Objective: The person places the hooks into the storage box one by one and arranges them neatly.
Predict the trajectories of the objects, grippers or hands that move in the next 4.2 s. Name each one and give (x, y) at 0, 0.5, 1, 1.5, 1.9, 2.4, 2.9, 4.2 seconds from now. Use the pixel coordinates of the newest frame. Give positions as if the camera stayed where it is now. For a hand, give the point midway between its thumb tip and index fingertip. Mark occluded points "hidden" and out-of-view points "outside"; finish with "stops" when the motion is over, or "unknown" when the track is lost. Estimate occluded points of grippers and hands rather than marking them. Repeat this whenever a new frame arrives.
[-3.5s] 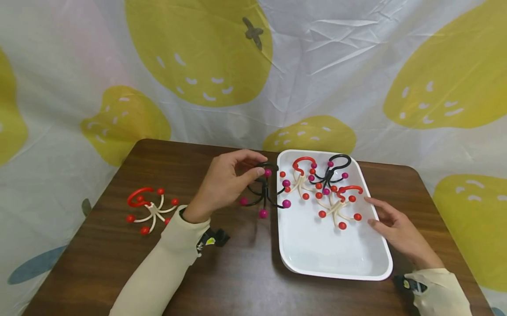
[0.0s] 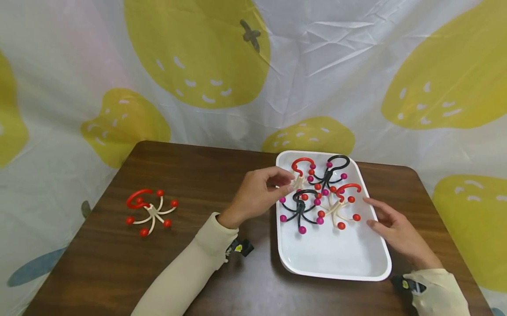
cream and red multi-prong hook: (153, 212) (153, 212) (153, 212) (153, 212) (153, 212) (153, 212) (153, 212) (164, 210)
left hand: (294, 182) (277, 180) (255, 179) (232, 178) (209, 177) (173, 174) (157, 183) (157, 188)

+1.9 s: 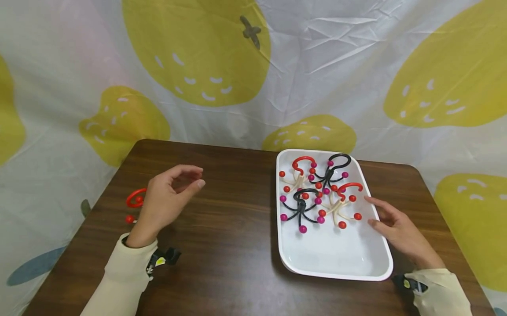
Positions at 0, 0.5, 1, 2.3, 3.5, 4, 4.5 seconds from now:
cream and red multi-prong hook: (144, 205) (144, 205) (144, 205) (163, 210) (184, 207) (206, 208) (236, 214)
left hand: (209, 176) (173, 173) (156, 182) (157, 187) (182, 181) (203, 179) (241, 185)

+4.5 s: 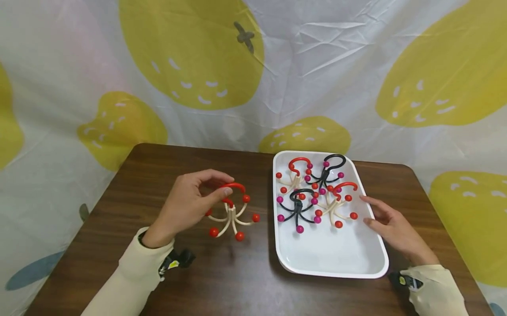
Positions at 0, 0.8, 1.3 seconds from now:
cream and red multi-prong hook: (231, 211) (272, 214) (293, 221)
left hand: (237, 186) (280, 189) (302, 196)

